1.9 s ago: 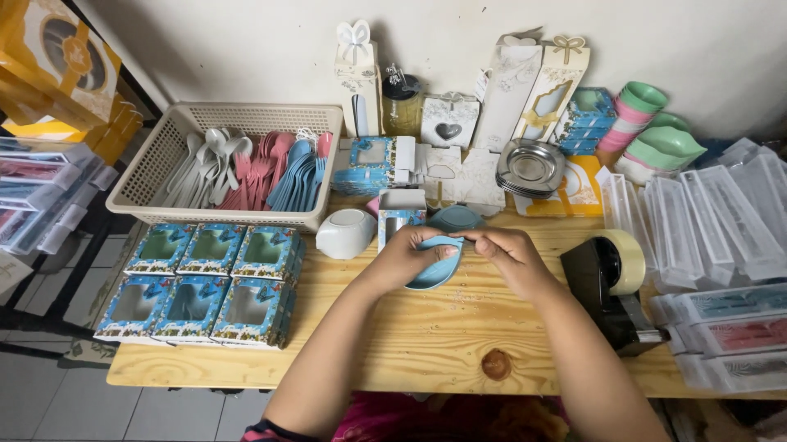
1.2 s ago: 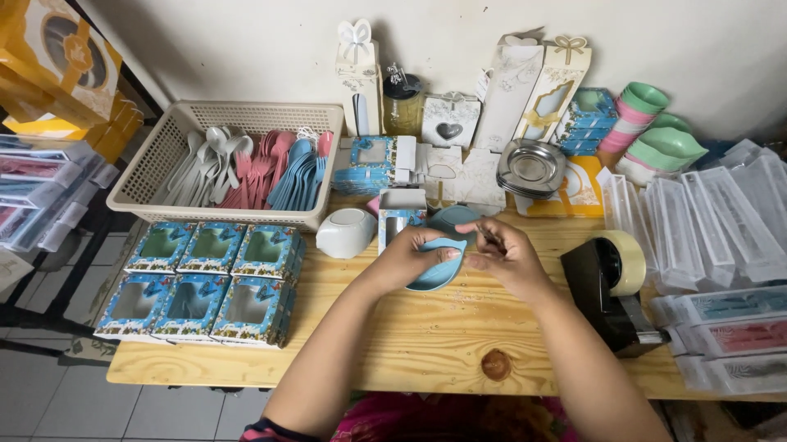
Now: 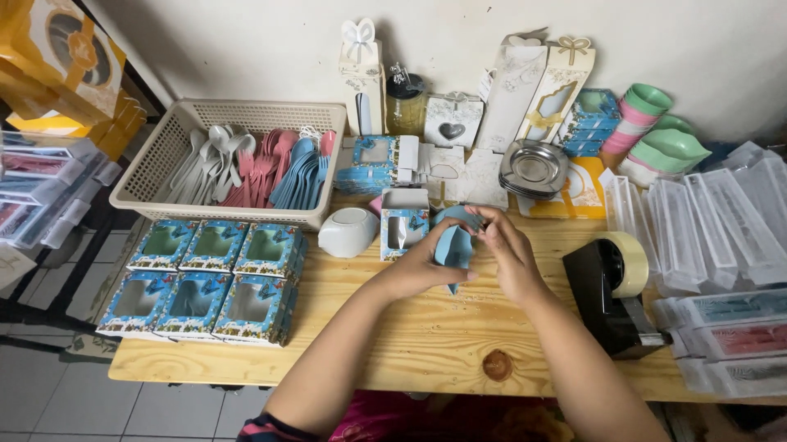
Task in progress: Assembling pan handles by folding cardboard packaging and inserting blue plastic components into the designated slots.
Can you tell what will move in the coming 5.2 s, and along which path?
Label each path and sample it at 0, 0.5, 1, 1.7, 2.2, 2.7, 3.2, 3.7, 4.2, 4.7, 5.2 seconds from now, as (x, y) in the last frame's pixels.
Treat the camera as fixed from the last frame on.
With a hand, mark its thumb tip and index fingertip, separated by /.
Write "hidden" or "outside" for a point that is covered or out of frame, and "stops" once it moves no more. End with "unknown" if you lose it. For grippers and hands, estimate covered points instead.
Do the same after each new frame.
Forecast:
right hand: (488, 226)/(466, 209) (466, 238)/(460, 214) (473, 234)/(460, 222) (468, 236)/(461, 218) (476, 232)/(462, 224) (474, 235)/(463, 221) (475, 232)/(464, 227) (471, 237)/(465, 223) (474, 232)/(463, 230) stops

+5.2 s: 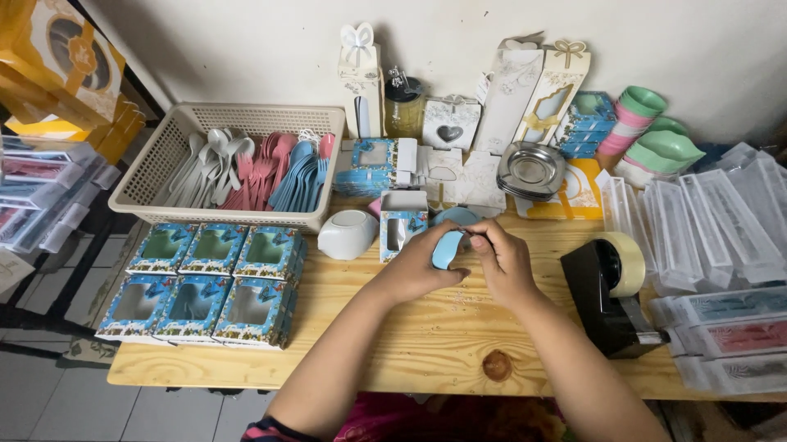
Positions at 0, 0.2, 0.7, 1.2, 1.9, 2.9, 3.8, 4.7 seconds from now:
small dark trimming knife: (473, 237) (477, 236) (477, 239) (479, 239) (474, 238) (497, 243) (497, 246) (509, 239)
right hand: (479, 234)/(468, 234) (483, 231)/(472, 232) (473, 237)/(468, 229) (472, 238)/(467, 229) (473, 235)/(464, 233) (470, 238)/(473, 238) (470, 236)/(471, 237) (482, 228)/(483, 230)

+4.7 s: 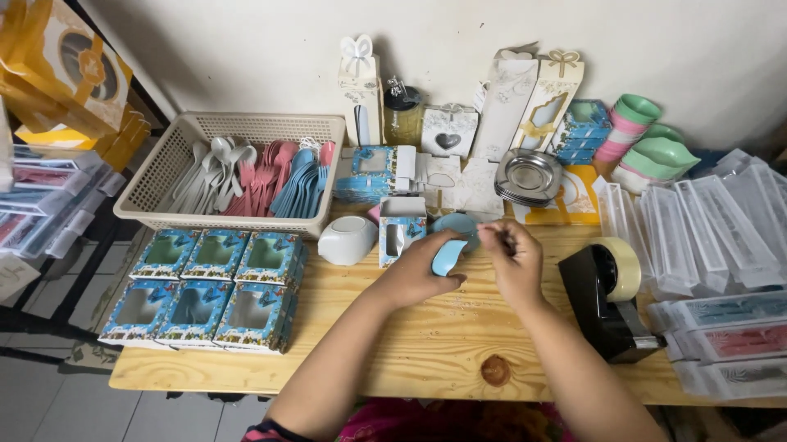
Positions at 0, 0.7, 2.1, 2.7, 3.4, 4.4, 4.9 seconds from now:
light blue leaf-shaped plastic bowl: (448, 257) (449, 257) (446, 245) (449, 246) (451, 239) (439, 241) (434, 237)
small dark trimming knife: (505, 243) (514, 243) (482, 261) (489, 254) (498, 245) (483, 253) (475, 257)
left hand: (462, 278)/(469, 244) (464, 278)/(470, 242) (459, 261)/(460, 227) (453, 258)/(459, 228) (446, 257)/(451, 224) (441, 230)/(442, 221) (438, 222)/(438, 208)
right hand: (478, 232)/(480, 234) (484, 231)/(487, 239) (456, 253)/(455, 235) (469, 242)/(465, 236) (485, 234)/(480, 231) (469, 248)/(472, 244) (464, 254)/(465, 249)

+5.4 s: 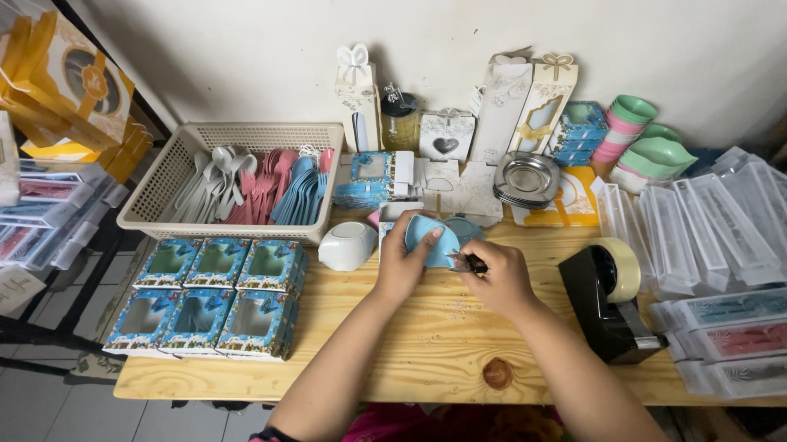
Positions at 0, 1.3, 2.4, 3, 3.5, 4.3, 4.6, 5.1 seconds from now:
light blue leaf-shaped plastic bowl: (433, 242) (435, 250) (447, 289) stops
small dark trimming knife: (472, 263) (488, 246) (480, 260) stops
left hand: (438, 228)/(436, 214) (442, 232)/(442, 218) (473, 278)/(476, 269) (469, 273)/(471, 268) (471, 270)/(474, 265) (471, 273)/(468, 273) (473, 272)/(468, 272) (476, 269)/(475, 266)
right hand: (463, 262)/(464, 259) (478, 247)/(472, 236) (468, 256)/(451, 250) (473, 254)/(450, 243) (467, 259)/(450, 239) (469, 255)/(455, 248) stops

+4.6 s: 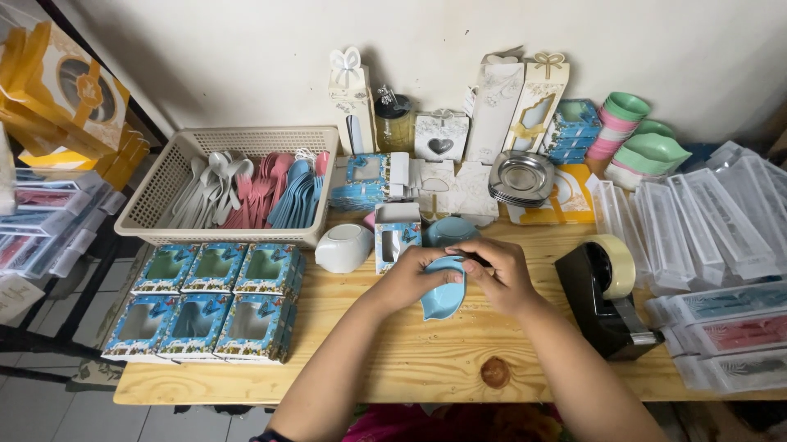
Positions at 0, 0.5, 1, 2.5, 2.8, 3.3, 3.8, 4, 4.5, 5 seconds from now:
light blue leaf-shaped plastic bowl: (443, 287) (443, 284) (444, 285) (446, 283) (446, 283) (439, 256) (455, 256) (453, 256) (449, 243) (457, 245)
small dark trimming knife: (475, 258) (471, 255) (470, 256) (473, 256) (473, 256) (474, 257) (486, 249) (485, 248) (492, 245) (496, 242)
left hand: (467, 272)/(463, 271) (469, 268)/(469, 265) (464, 273)/(458, 275) (468, 267)/(468, 262) (467, 267)/(469, 261) (434, 234)/(445, 219) (434, 228)/(446, 226) (433, 228)/(442, 224) (418, 220)/(423, 221) (428, 227)/(426, 227)
right hand: (461, 256)/(450, 249) (457, 255)/(448, 244) (464, 250)/(451, 249) (457, 255)/(456, 253) (458, 255)/(455, 252) (457, 254)/(457, 235) (467, 237)/(464, 232) (467, 238)/(466, 237) (473, 234)/(474, 237) (480, 230)/(481, 235)

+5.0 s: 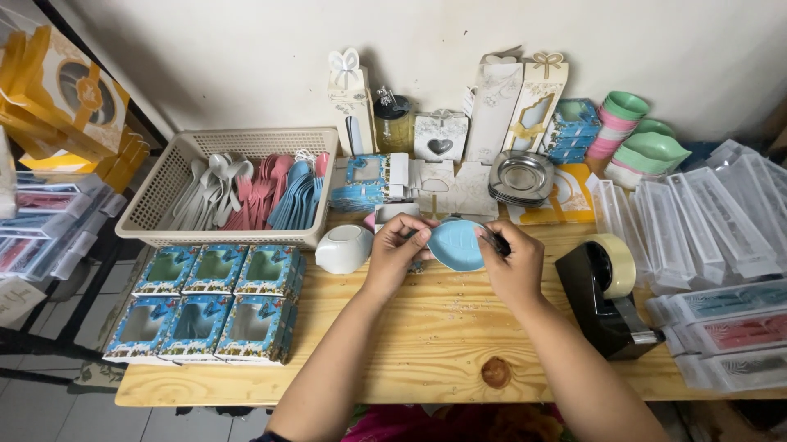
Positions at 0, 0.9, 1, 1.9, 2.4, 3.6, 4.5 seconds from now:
light blue leaf-shaped plastic bowl: (457, 246) (450, 264) (451, 262) (440, 249) (439, 247) (443, 249) (433, 268)
small dark trimming knife: (497, 242) (488, 249) (489, 247) (476, 237) (480, 242) (479, 239) (461, 243)
left hand: (428, 228)/(427, 228) (454, 273)/(453, 234) (454, 270)/(455, 237) (436, 245)/(445, 233) (434, 244)/(442, 234) (442, 248)/(447, 232) (453, 262)/(455, 246)
right hand: (480, 230)/(481, 236) (465, 235)/(469, 238) (469, 234)/(470, 233) (484, 239)/(461, 225) (477, 242)/(458, 221) (476, 237)/(460, 220) (466, 244)/(451, 237)

